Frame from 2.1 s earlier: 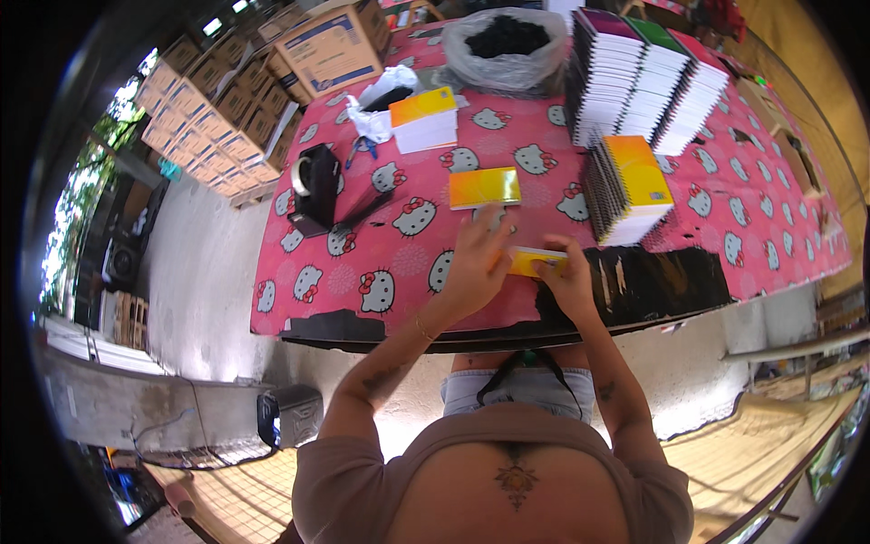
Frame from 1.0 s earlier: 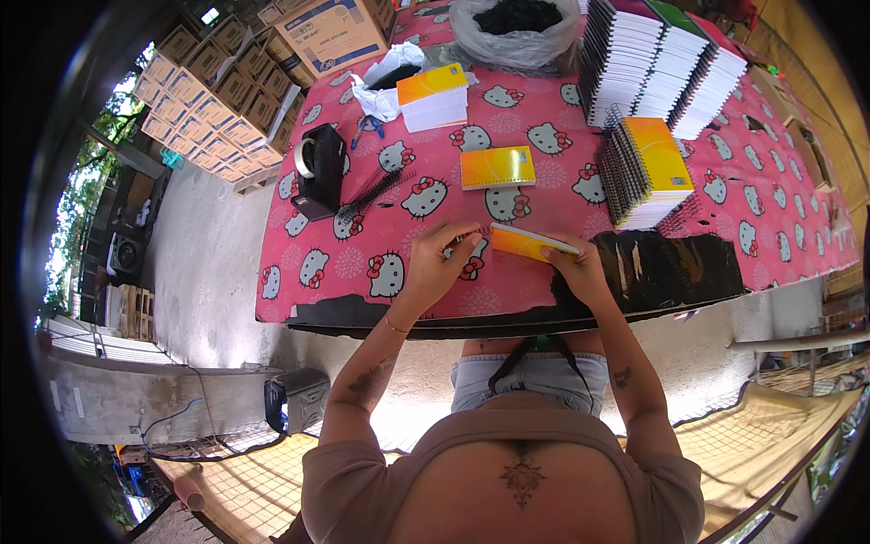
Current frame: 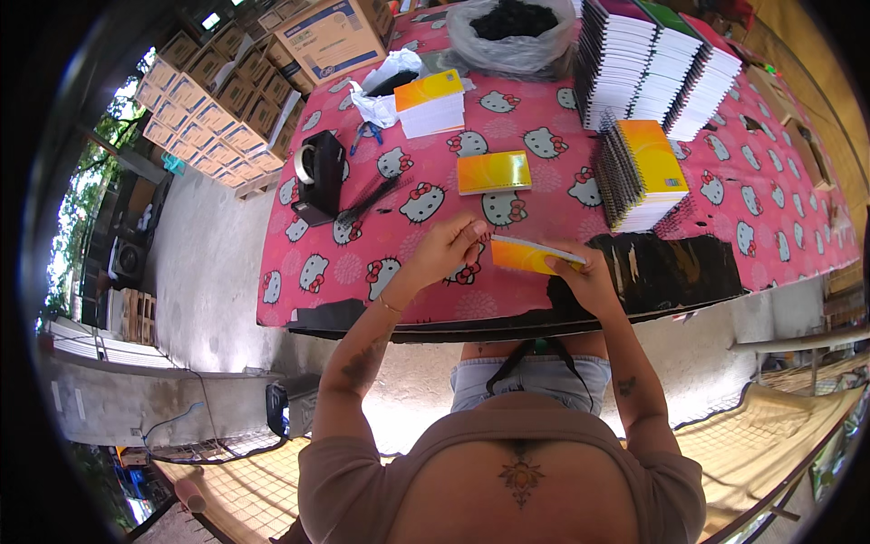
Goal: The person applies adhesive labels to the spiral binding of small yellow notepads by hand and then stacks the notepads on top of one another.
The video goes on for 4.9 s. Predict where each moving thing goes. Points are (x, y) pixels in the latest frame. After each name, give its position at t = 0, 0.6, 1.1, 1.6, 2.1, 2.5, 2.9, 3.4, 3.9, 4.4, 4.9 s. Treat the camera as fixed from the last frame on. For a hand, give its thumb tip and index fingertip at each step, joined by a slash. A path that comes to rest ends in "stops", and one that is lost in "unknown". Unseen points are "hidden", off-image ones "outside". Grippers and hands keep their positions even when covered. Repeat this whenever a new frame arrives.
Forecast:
small yellow notepad: (533, 256) (556, 245) (543, 252) (529, 257) (528, 258) (528, 261) (534, 263) (536, 257) (529, 270) (530, 269) (535, 266)
black spiral coil: (477, 237) hidden hidden (466, 249) (469, 246) (473, 246) (500, 237) (510, 233) (521, 249) hidden hidden
left hand: (486, 233)/(486, 238) (489, 259)/(487, 250) (454, 232)/(446, 212) (475, 254)/(478, 239) (476, 239)/(474, 237) (487, 248)/(482, 237) (511, 271)/(496, 226) (519, 271)/(504, 221) (522, 268)/(500, 212) (545, 287)/(524, 231) (537, 292)/(530, 240)
right hand: (551, 260)/(544, 246) (570, 254)/(565, 240) (556, 259)/(551, 245) (544, 261)/(538, 248) (542, 262)/(537, 250) (542, 264)/(537, 252) (548, 263)/(543, 250) (549, 261)/(544, 247) (536, 265)/(530, 250) (537, 269)/(530, 246) (532, 278)/(528, 257)

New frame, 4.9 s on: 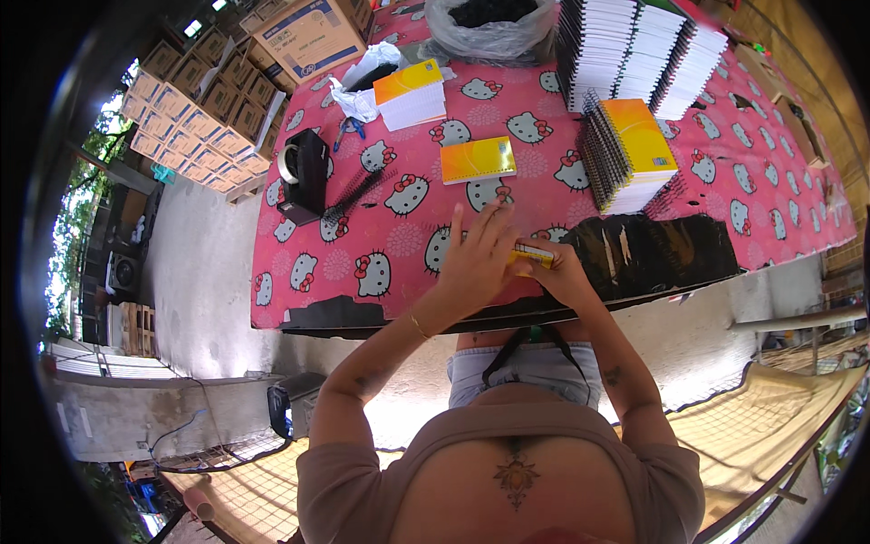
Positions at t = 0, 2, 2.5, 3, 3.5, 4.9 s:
small yellow notepad: (522, 253) (530, 252) (530, 257) (554, 225) (650, 135) (640, 133)
small yellow notepad: (477, 159) (477, 159) (477, 159) (477, 159) (477, 159) (542, 231)
black spiral coil: hidden hidden hidden (578, 222) (675, 119) hidden
left hand: (525, 279)/(515, 227) (522, 255)/(525, 238) (521, 262)/(523, 246) (553, 224)/(557, 199) (641, 102)/(650, 79) (516, 224)/(525, 208)
right hand: (519, 265)/(514, 244) (526, 258)/(523, 239) (541, 254)/(544, 246) (562, 247)/(567, 210) (668, 139)/(668, 118) (536, 233)/(540, 205)

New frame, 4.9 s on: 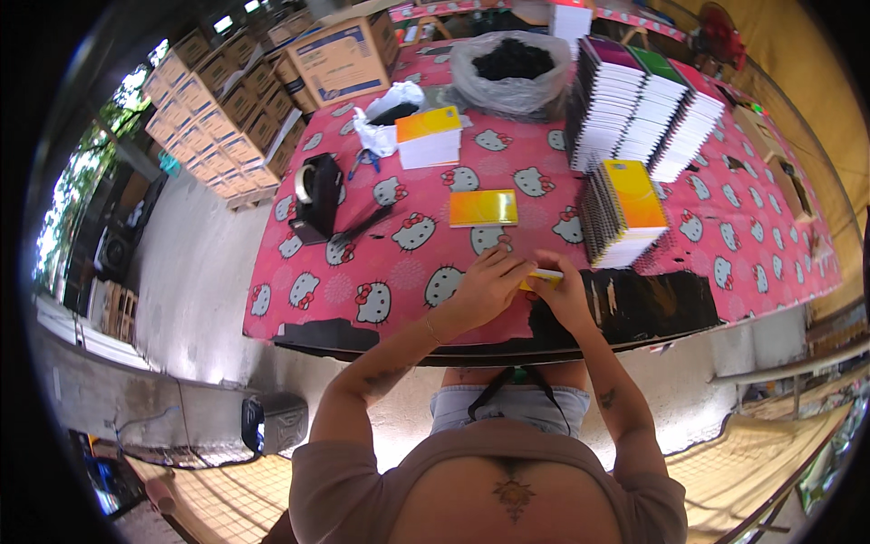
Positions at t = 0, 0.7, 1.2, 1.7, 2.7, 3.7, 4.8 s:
small yellow notepad: (536, 279) (517, 281) (513, 280) (512, 288) (517, 292) (511, 290) (530, 299)
black spiral coil: hidden hidden (457, 269) (463, 271) (499, 265) hidden hidden
left hand: (513, 270)/(523, 256) (401, 218)/(400, 213) (463, 272)/(463, 260) (472, 278)/(474, 259) (507, 292)/(488, 235) (537, 329)/(528, 269) (528, 296)/(529, 283)
right hand: (531, 280)/(536, 254) (526, 289)/(522, 274) (525, 285)/(518, 271) (528, 290)/(520, 278) (532, 290)/(526, 276) (526, 298)/(534, 258) (533, 305)/(533, 285)

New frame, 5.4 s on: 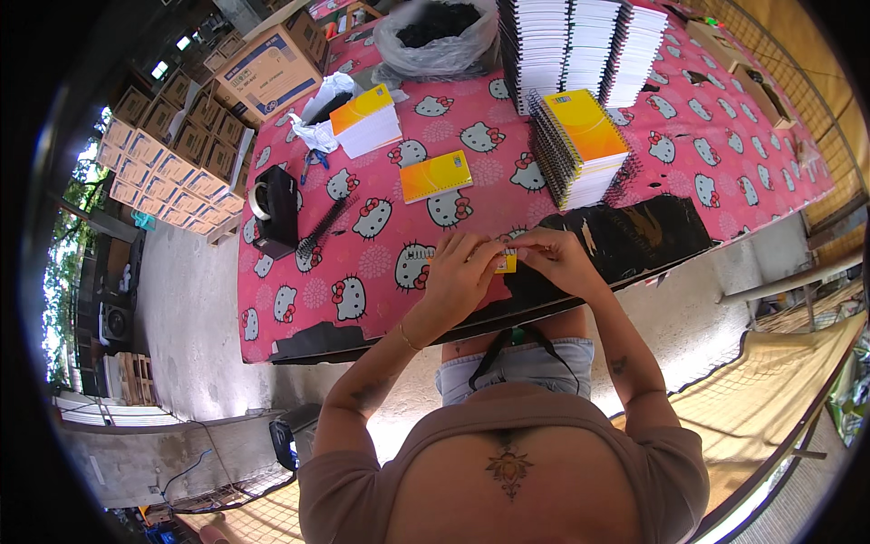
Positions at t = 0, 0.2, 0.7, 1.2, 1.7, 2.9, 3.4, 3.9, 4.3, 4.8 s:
small yellow notepad: (502, 260) (501, 263) (510, 213) (584, 122) stops
small yellow notepad: (435, 177) (435, 177) (435, 177) (435, 177) (441, 171) (475, 249) (475, 247) (475, 250) (488, 243) (478, 262)
black spiral coil: hidden hidden hidden hidden hidden (327, 220) (413, 251) (417, 247) (439, 222) (454, 240)
left hand: (498, 261)/(498, 247) (499, 261)/(498, 249) (493, 215)/(505, 199) (559, 145)/(572, 140) (443, 188)/(445, 176) (332, 220)/(326, 207) (424, 252)/(423, 240) (430, 246)/(428, 232) (472, 275)/(448, 231) (474, 264)/(437, 212)
right hand: (521, 257)/(512, 242) (521, 255)/(516, 245) (553, 226)/(562, 202) (537, 340)/(529, 331) (522, 308)/(518, 294) (491, 251)/(486, 237) (489, 249)/(484, 237) (491, 251)/(488, 239) (495, 250)/(494, 239) (487, 258)/(485, 246)

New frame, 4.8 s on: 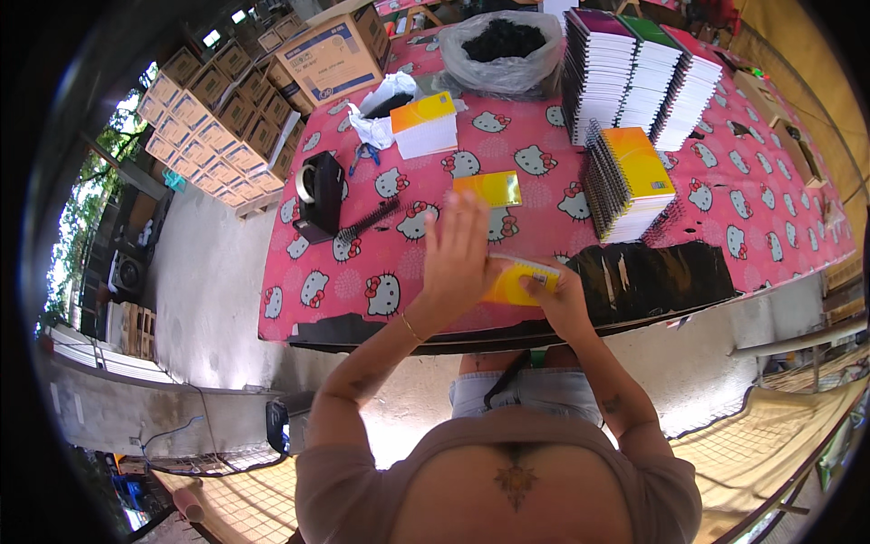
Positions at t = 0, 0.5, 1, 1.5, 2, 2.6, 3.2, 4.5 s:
small yellow notepad: (519, 282) (518, 286) (518, 272) (539, 273) (542, 278) (607, 209) (636, 163) (639, 161)
small yellow notepad: (491, 189) (491, 189) (491, 189) (491, 189) (491, 189) (491, 189) (491, 189) (504, 278)
black spiral coil: (499, 257) (515, 271) hidden hidden hidden (639, 203) (662, 163) hidden
left hand: (513, 283)/(487, 227) (523, 293)/(502, 235) (539, 317)/(528, 259) (535, 271)/(533, 260) (539, 276)/(538, 264) (596, 182)/(607, 150) (572, 149)/(570, 134) (387, 201)/(381, 197)
right hand: (527, 280)/(526, 267) (524, 286)/(518, 270) (524, 276)/(522, 258) (528, 284)/(527, 268) (562, 276)/(558, 267) (627, 204)/(628, 171) (654, 154)/(659, 142) (517, 282)/(521, 261)

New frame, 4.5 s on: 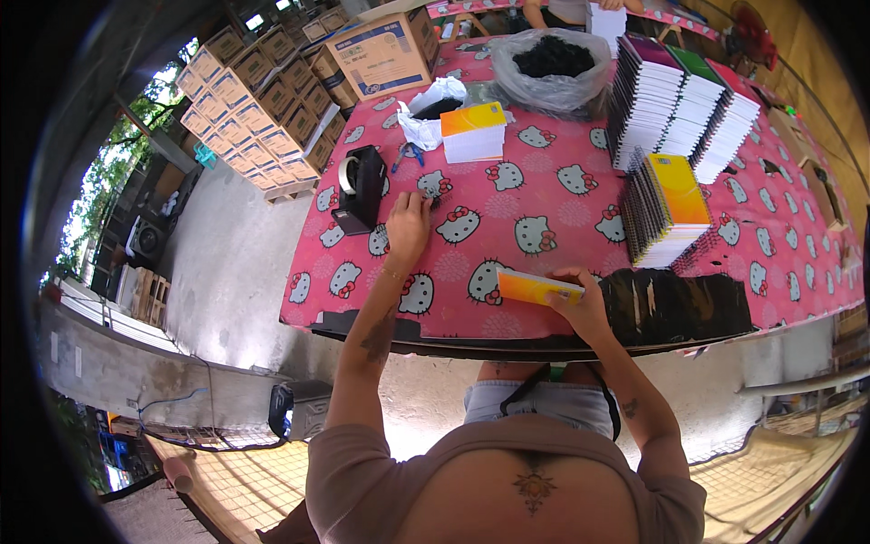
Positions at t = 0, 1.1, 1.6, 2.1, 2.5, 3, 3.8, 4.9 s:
small yellow notepad: (538, 288) (538, 293) (548, 294) (546, 297) (553, 304) (552, 306) (550, 304) (563, 289)
black spiral coil: (421, 207) (484, 277) (507, 265) (515, 272) (508, 279) (510, 280) (517, 282) hidden
left hand: (429, 201)/(423, 195) (488, 278)/(488, 268) (519, 288)/(515, 246) (521, 279)/(516, 266) (516, 286)/(517, 275) (517, 278)/(517, 279) (514, 291)/(518, 280) (544, 313)/(534, 255)
right hand: (549, 294)/(555, 275) (550, 298)/(543, 281) (557, 298)/(553, 283) (559, 301)/(555, 286) (567, 306)/(562, 290) (564, 309)/(558, 294) (562, 309)/(556, 294) (559, 298)/(555, 286)

